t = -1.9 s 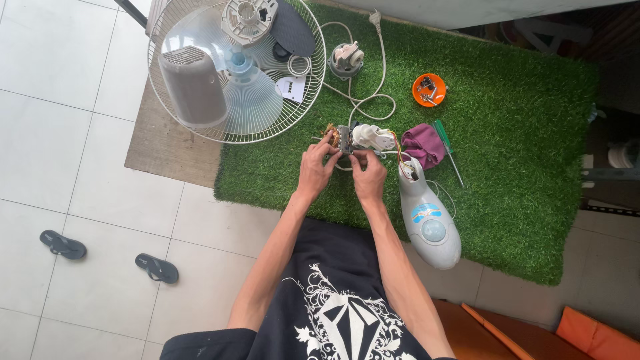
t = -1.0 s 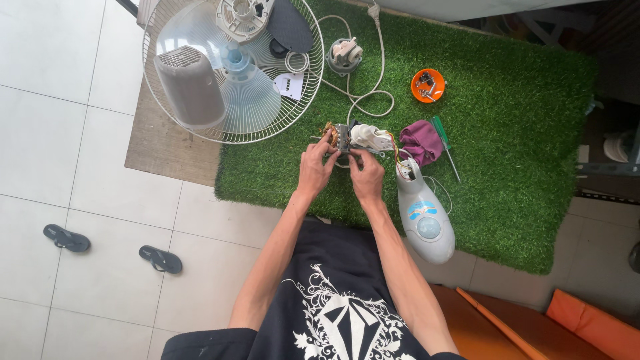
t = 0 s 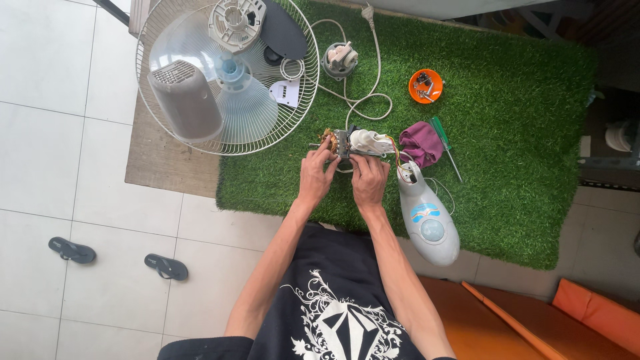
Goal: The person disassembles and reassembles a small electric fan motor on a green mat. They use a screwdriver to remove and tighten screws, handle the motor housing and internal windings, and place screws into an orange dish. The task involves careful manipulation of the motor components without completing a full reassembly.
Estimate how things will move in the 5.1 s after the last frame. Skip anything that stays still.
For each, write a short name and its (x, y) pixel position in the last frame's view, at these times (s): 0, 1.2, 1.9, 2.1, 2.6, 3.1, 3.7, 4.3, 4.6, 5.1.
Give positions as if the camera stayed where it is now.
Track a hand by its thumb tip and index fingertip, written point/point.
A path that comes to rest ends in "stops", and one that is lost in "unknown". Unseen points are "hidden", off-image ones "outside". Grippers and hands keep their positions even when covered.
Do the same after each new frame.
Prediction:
fan motor with copper windings and white neck: (342, 143) (341, 142) (336, 140) (336, 143) (338, 151) stops
left hand: (338, 161)/(332, 160) (336, 161)/(331, 158) (331, 157)/(329, 153) (334, 157)/(331, 153) (327, 165)/(343, 128) (325, 168)/(339, 132) stops
right hand: (352, 161)/(353, 156) (348, 162)/(350, 156) (346, 155)/(349, 154) (346, 158)/(347, 157) (343, 167)/(342, 165) (340, 165)/(341, 164) (342, 165)/(341, 163) (338, 162)/(338, 172) stops

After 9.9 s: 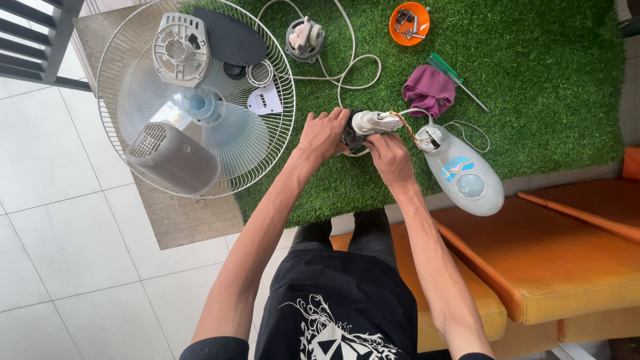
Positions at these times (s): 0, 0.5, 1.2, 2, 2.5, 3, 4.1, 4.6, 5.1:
fan motor with copper windings and white neck: (351, 132) (352, 132) (350, 131) (350, 131) (350, 131) (350, 131) (351, 129) (340, 138) (336, 128)
left hand: (345, 155)/(346, 114) (345, 155)/(347, 113) (344, 152)/(344, 111) (344, 150)/(344, 111) (342, 148)/(344, 112) (344, 150)/(344, 109) (343, 148)/(346, 108) (344, 160)/(335, 135) (349, 139)/(317, 145)
right hand: (366, 144)/(369, 139) (366, 141)/(372, 136) (361, 149)/(372, 132) (360, 144)/(372, 130) (360, 148)/(373, 128) (360, 143)/(371, 128) (359, 135)/(369, 123) (447, 82)/(447, 83) (451, 84)/(465, 73)

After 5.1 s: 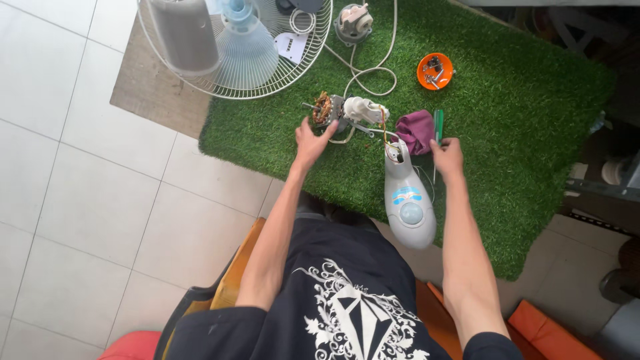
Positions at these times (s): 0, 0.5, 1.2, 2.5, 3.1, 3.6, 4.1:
fan motor with copper windings and white neck: (331, 111) (334, 115) (367, 129) (366, 130) (362, 132) (349, 122) (348, 119)
green-handled screwdriver: (437, 143) (452, 156) (419, 161) (396, 153) (381, 153) (362, 141) (360, 139)
gray oval fan base with blue label: (408, 198) (408, 198) (405, 203) (379, 184) stops
left hand: (336, 124)/(304, 116) (349, 128)/(321, 107) (363, 153)/(363, 109) (363, 155)/(349, 115) (343, 148)/(346, 145) (335, 136)/(339, 140) (337, 136)/(340, 140)
right hand: (430, 139)/(442, 139) (459, 147)/(443, 156) (407, 158)/(417, 151) (384, 152)/(393, 146) (368, 153)/(377, 146) (349, 145)/(359, 125) (351, 144)/(354, 135)

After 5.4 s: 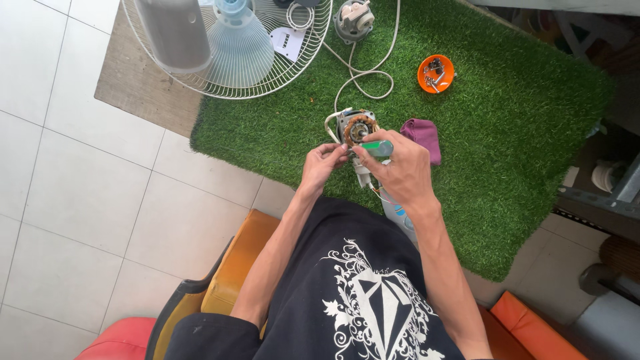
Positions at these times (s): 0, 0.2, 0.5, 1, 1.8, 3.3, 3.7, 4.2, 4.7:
green-handled screwdriver: (370, 149) (373, 149) (375, 154) (377, 157) (381, 168) (371, 171) (372, 174) (376, 175) (422, 143)
right hand: (359, 152)/(370, 140) (356, 152)/(366, 132) (368, 161)/(374, 144) (360, 156)/(374, 144) (365, 160)/(381, 157) (350, 159)/(376, 163) (357, 176)/(364, 154) (357, 165)/(376, 162) (400, 136)/(406, 129)

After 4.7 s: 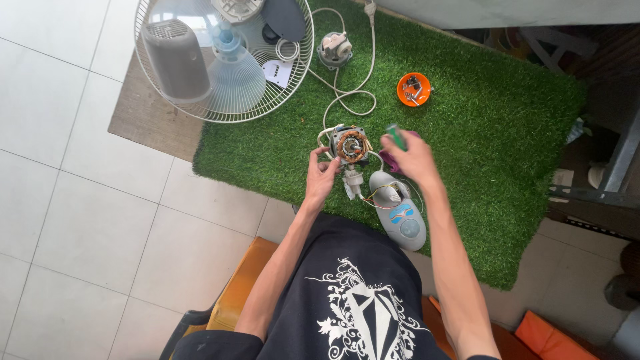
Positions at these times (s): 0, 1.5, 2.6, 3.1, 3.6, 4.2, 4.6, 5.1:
fan motor with copper windings and white neck: (350, 145) (360, 159) (361, 159) (364, 148) (365, 144) (367, 157) stops
long silver screw: hidden hidden hidden (407, 118) (409, 120) (390, 143) (376, 145) (372, 141)
left hand: (338, 160)/(329, 150) (349, 159)/(338, 156) (372, 154)/(360, 142) (373, 144)/(365, 133) (376, 140)/(368, 131) (371, 137)/(369, 139) (360, 139)/(363, 140) (361, 136)/(360, 139)
right hand: (383, 139)/(388, 134) (374, 147)/(368, 148) (393, 154)/(396, 143) (407, 123)/(415, 120) (408, 124)/(412, 124) (393, 149)/(396, 150) (379, 147)/(384, 150) (373, 145)/(381, 146)

